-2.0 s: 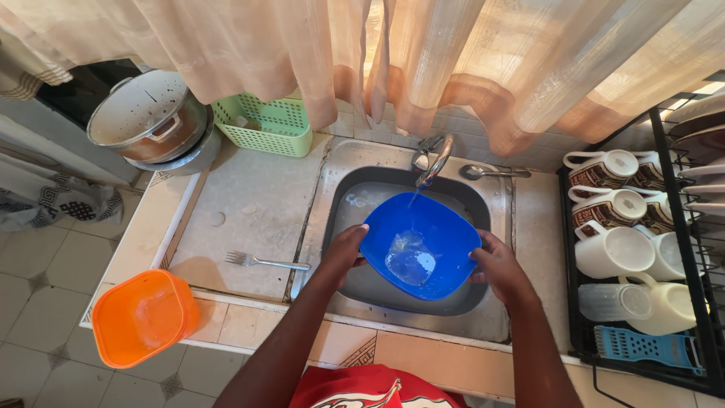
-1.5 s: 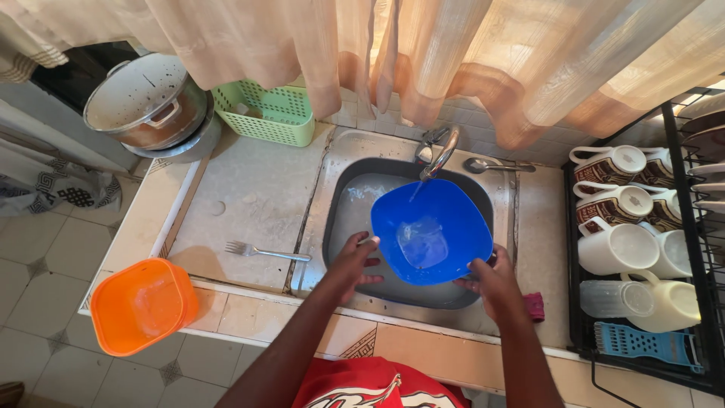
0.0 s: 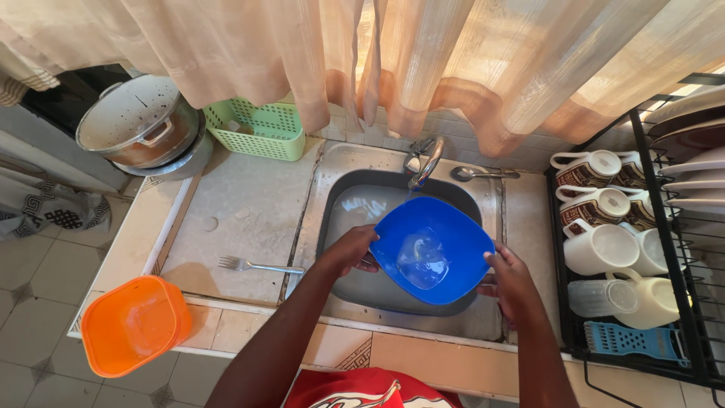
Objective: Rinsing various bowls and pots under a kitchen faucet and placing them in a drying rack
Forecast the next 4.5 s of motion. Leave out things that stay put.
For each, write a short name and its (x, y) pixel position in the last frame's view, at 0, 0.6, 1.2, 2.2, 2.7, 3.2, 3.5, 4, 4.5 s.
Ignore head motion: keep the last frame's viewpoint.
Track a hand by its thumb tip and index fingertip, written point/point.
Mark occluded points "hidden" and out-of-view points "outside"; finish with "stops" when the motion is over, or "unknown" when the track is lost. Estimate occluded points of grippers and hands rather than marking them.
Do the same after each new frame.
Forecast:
blue plastic bowl: (433, 249) (436, 243) (448, 234) (446, 201) (436, 233) (405, 241) (427, 237) (440, 220) (402, 233)
left hand: (380, 233)/(381, 226) (382, 230)/(380, 229) (402, 256)/(393, 243) (378, 244)/(370, 235) (342, 249)/(343, 245) (341, 253)/(341, 248) (353, 252)/(351, 248) (389, 246)/(386, 240) (423, 225)/(419, 206)
right hand: (489, 254)/(491, 243) (480, 278)/(492, 259) (472, 279)/(489, 268) (453, 255)/(482, 242) (467, 276)/(475, 253) (448, 273)/(451, 253) (460, 272)/(475, 245) (470, 269)/(493, 233) (443, 276)/(451, 236)

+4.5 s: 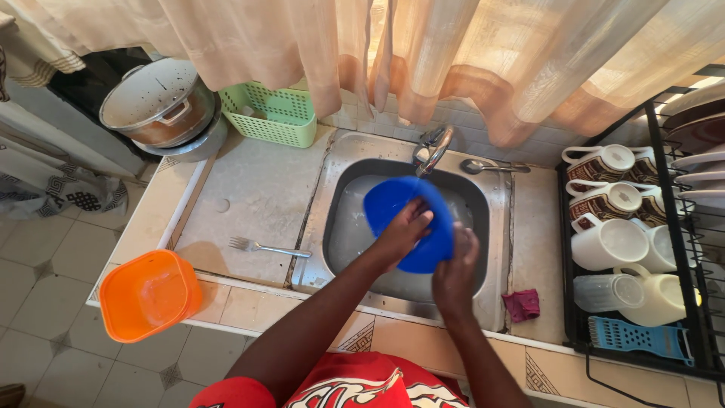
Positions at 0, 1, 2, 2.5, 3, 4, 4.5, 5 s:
blue plastic bowl: (408, 222) (403, 221) (415, 209) (395, 222) (406, 217) (402, 197) (382, 202) (376, 200)
left hand: (429, 215)/(425, 197) (394, 201)/(403, 198) (388, 195)/(398, 195) (353, 200)/(366, 208) (369, 182)/(379, 197) (382, 179)/(368, 185) (350, 180)/(355, 189) (344, 180)/(344, 190)
right hand: (447, 265)/(456, 226) (400, 186)/(404, 169) (394, 210)/(397, 182) (410, 175)/(411, 175) (443, 178)/(445, 196) (448, 156)/(442, 173) (411, 153)/(409, 169) (421, 174)/(411, 184)

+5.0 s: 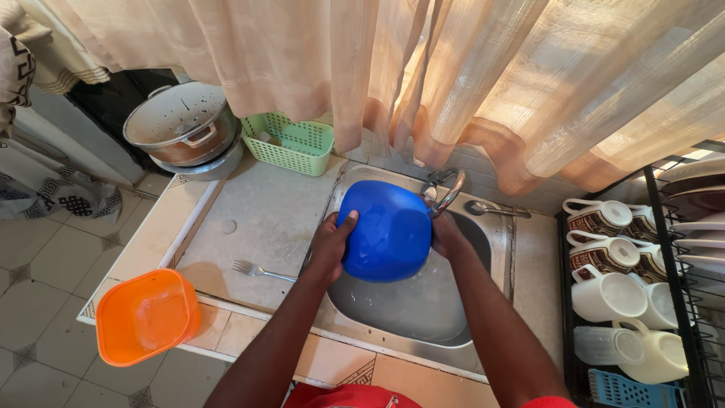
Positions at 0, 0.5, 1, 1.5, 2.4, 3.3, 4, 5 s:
blue plastic bowl: (384, 230) (393, 236) (418, 249) (429, 254) (394, 262) (428, 256) (422, 243) (402, 253)
left hand: (358, 209)/(356, 218) (365, 218)/(365, 223) (386, 217)/(386, 213) (437, 244)/(435, 217) (377, 205)/(385, 227) (385, 262)/(381, 235) (324, 267)/(332, 261) (310, 288)/(316, 281)
right hand: (427, 207)/(416, 216) (442, 232)/(429, 227) (467, 227)/(452, 228) (481, 247)/(470, 241) (403, 274)/(421, 271) (457, 277)/(487, 255) (459, 253)/(463, 241) (428, 230)/(425, 231)

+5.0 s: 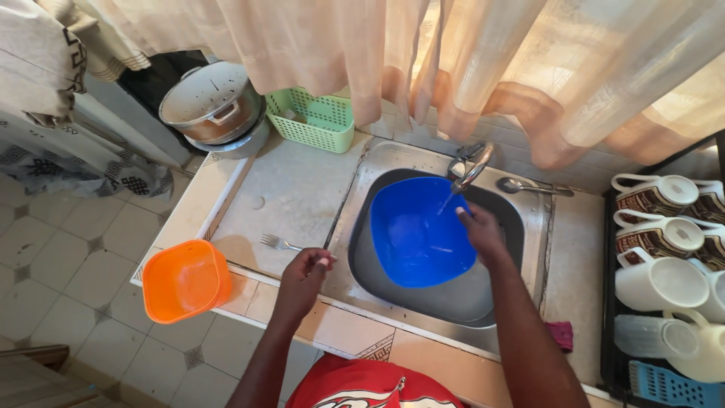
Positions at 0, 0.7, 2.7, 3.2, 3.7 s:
blue plastic bowl: (423, 231) (412, 222) hidden hidden outside
orange square plastic container: (186, 281) (186, 278) (393, 266) stops
left hand: (325, 262)/(331, 255) (244, 267)/(208, 251) (377, 273)/(394, 265) (371, 265)/(386, 258) (375, 266)/(391, 262)
right hand: (450, 207)/(448, 208) (444, 221)/(436, 209) unknown

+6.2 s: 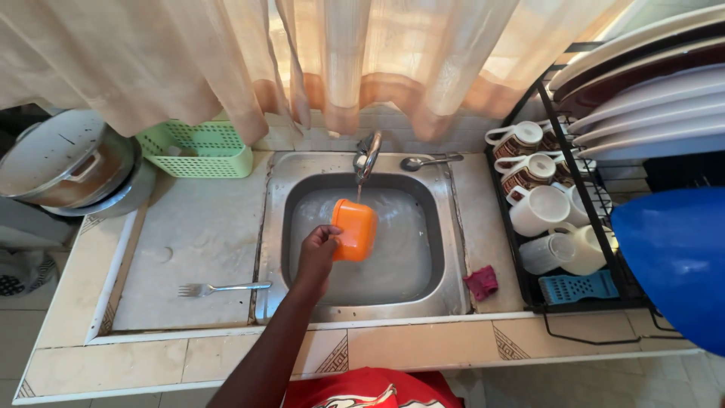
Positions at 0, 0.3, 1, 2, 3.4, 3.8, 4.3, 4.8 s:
orange square plastic container: (353, 230) (360, 210) (336, 202) (367, 209) (350, 207) (358, 204) (347, 226) (371, 218)
left hand: (334, 241)/(339, 232) (345, 222)/(345, 212) (313, 221)/(306, 217) (324, 228)/(331, 231) (308, 226)/(317, 229) (315, 222)/(322, 226) (325, 201)/(336, 211) (341, 225)/(331, 215)

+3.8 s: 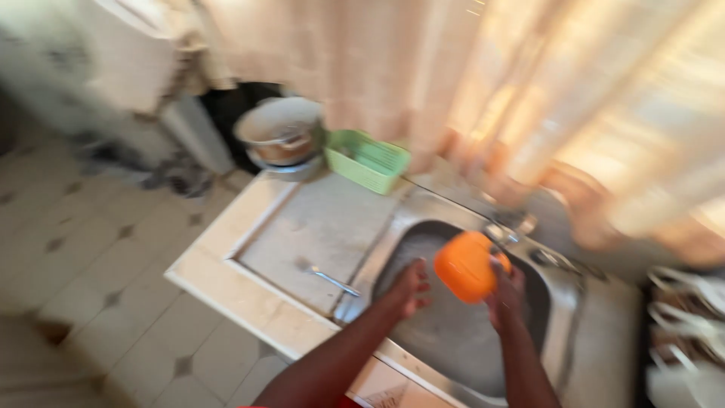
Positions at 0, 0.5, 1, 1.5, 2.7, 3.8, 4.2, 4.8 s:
orange square plastic container: (470, 266) (452, 281) (479, 286) (469, 277) (452, 265) (462, 272) (475, 259) (459, 267)
left hand: (423, 262)/(426, 268) (443, 249)/(445, 262) (452, 279)/(443, 264) (399, 255)/(404, 253) (394, 260)/(399, 259) (400, 269)/(403, 268) (390, 271)/(391, 270) (387, 277)/(388, 277)
right hand: (486, 261)/(491, 261) (449, 307)/(466, 275) (507, 283)/(508, 281) (507, 259)/(502, 256) (481, 254)/(464, 250) (460, 262)/(486, 243) (456, 264)/(488, 233) (453, 264)/(470, 234)

